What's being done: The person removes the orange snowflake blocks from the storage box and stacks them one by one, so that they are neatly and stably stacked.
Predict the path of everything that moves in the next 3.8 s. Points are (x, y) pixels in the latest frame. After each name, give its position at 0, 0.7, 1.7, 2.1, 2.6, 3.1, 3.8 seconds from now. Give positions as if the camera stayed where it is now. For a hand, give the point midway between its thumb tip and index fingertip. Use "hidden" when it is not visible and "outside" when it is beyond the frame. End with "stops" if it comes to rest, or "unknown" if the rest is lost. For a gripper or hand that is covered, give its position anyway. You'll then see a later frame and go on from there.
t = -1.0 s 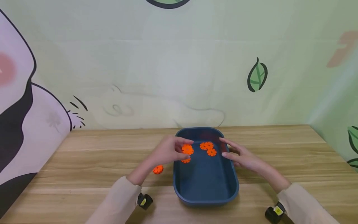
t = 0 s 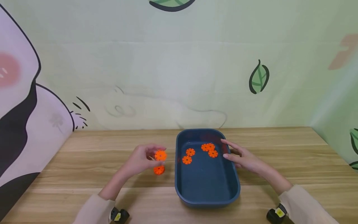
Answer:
orange snowflake block: (161, 156) (158, 163) (158, 167) (158, 167) (159, 169) (159, 169) hidden
left hand: (164, 153) (161, 161) (162, 165) (162, 165) (165, 156) (175, 147) (197, 143)

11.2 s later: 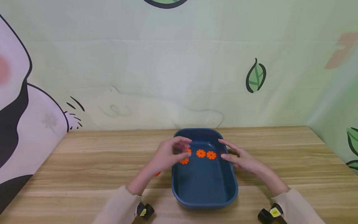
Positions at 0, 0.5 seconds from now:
left hand: (188, 146) (201, 146)

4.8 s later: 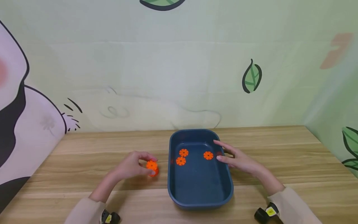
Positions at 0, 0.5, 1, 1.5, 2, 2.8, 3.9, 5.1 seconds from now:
orange snowflake block: (208, 156) (208, 156) (208, 156) (208, 156) (208, 156) (208, 156) (208, 156) (206, 165)
left hand: (156, 162) (155, 164) (156, 165) (152, 160) (151, 160) (161, 146) (201, 146) (203, 160)

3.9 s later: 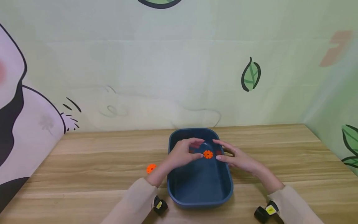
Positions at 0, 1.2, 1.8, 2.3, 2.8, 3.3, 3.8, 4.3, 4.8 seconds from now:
orange snowflake block: (208, 154) (205, 164) (205, 169) (202, 165) (185, 157) (168, 155) (156, 159) (153, 165) (151, 166)
left hand: (200, 145) (202, 159) (201, 164) (203, 163) (187, 155) (172, 153) (160, 156) (157, 162) (155, 164)

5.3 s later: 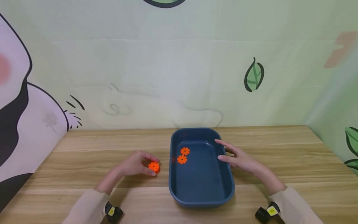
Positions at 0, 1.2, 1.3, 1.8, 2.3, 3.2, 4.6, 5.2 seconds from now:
orange snowflake block: (185, 151) (185, 151) (185, 151) (185, 151) (185, 151) (185, 151) (196, 159) (190, 153)
left hand: (158, 164) (160, 157) (161, 156) (171, 148) (184, 144) (191, 145) (196, 155) (190, 151)

